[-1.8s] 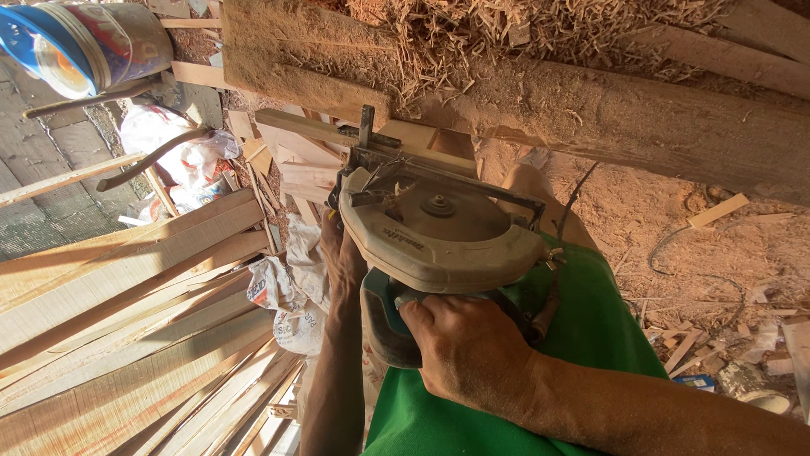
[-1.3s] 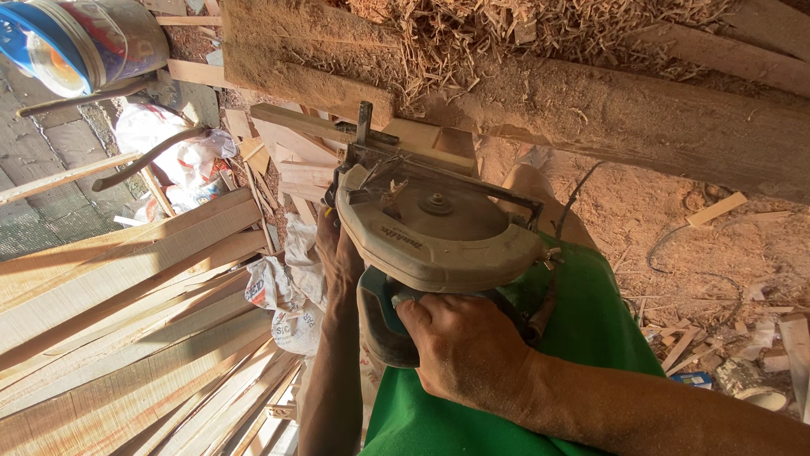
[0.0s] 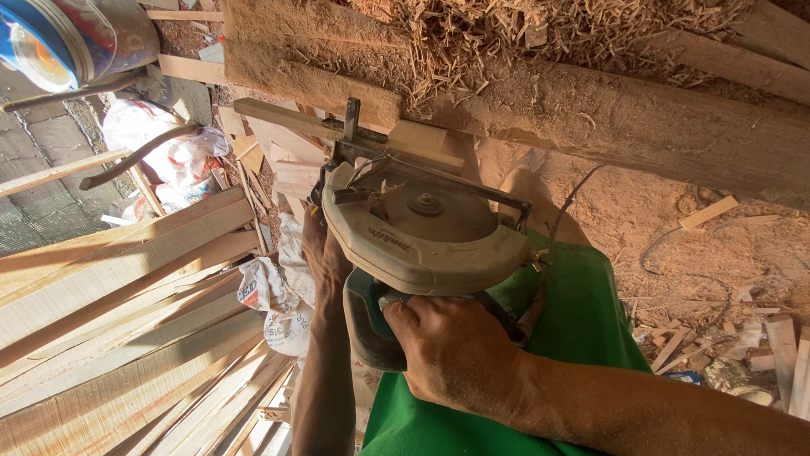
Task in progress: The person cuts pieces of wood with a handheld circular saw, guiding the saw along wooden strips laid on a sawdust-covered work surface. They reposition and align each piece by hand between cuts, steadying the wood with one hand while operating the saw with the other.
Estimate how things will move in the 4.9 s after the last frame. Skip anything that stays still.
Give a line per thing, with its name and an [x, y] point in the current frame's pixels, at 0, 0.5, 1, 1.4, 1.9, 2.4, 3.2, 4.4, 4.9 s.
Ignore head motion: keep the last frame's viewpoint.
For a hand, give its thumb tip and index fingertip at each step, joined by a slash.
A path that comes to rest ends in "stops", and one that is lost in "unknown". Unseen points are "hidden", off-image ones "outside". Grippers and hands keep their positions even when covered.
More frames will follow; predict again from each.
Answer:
handheld circular saw with wooden guide fence: [420, 237] [412, 231] [404, 229] [397, 227] [371, 219] [294, 227] [496, 219] [415, 229] [403, 230]
left hand: [339, 211]/[333, 202] [334, 208]/[329, 197] [329, 208]/[325, 202] [320, 210]/[316, 200] [300, 206]/[295, 192] [208, 238]/[204, 230] [399, 194]/[399, 194] [334, 214]/[335, 208] [327, 213]/[327, 206]
right hand: [414, 353]/[396, 310] [404, 338]/[388, 305] [396, 336]/[384, 305] [392, 335]/[379, 303] [365, 336]/[357, 297] [349, 329]/[314, 300] [497, 329]/[486, 275] [424, 332]/[416, 308] [414, 332]/[401, 304]

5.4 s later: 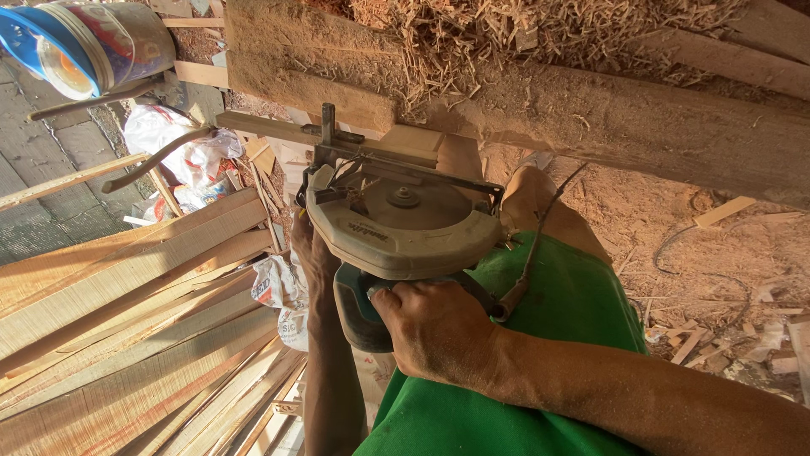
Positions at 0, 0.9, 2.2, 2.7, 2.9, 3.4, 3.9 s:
handheld circular saw with wooden guide fence: [396, 231] [324, 207] [792, 154] [750, 157] [750, 152] [718, 145] [702, 167]
long pale wooden board with slotted end: [413, 142] [413, 142] [398, 159] [344, 228] [329, 249] [332, 164] [344, 202]
left hand: [325, 218]/[324, 206] [278, 201]/[263, 185] [437, 166]/[421, 136] [404, 223]/[353, 194] [405, 239]/[339, 209] [341, 121]/[333, 90] [424, 164]/[389, 146]
right hand: [398, 325]/[386, 300] [313, 302]/[310, 282] [785, 205]/outside [723, 217]/[743, 203] [716, 215]/[744, 200] [683, 197]/[714, 170] [663, 227]/[682, 200]

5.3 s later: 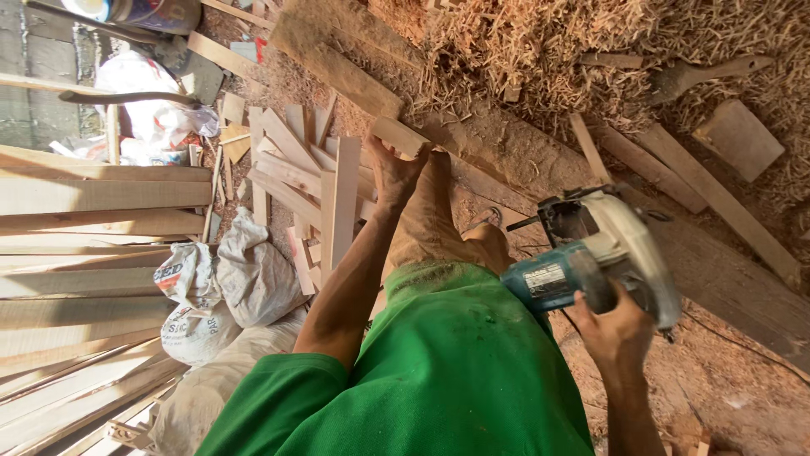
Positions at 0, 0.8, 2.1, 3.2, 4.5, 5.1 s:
handheld circular saw with wooden guide fence: [601, 257] [449, 229] [415, 246] [400, 241] [388, 234] [379, 230]
left hand: [437, 138]/[382, 111] [386, 192]/[384, 197] [344, 202]/[345, 211] [330, 199]/[333, 204] [319, 191]/[323, 195] [309, 190]/[313, 191]
right hand: [575, 293]/[593, 285] [441, 301]/[441, 262] [396, 327]/[389, 284] [377, 331]/[371, 284] [360, 320]/[354, 277] [352, 307]/[345, 269]

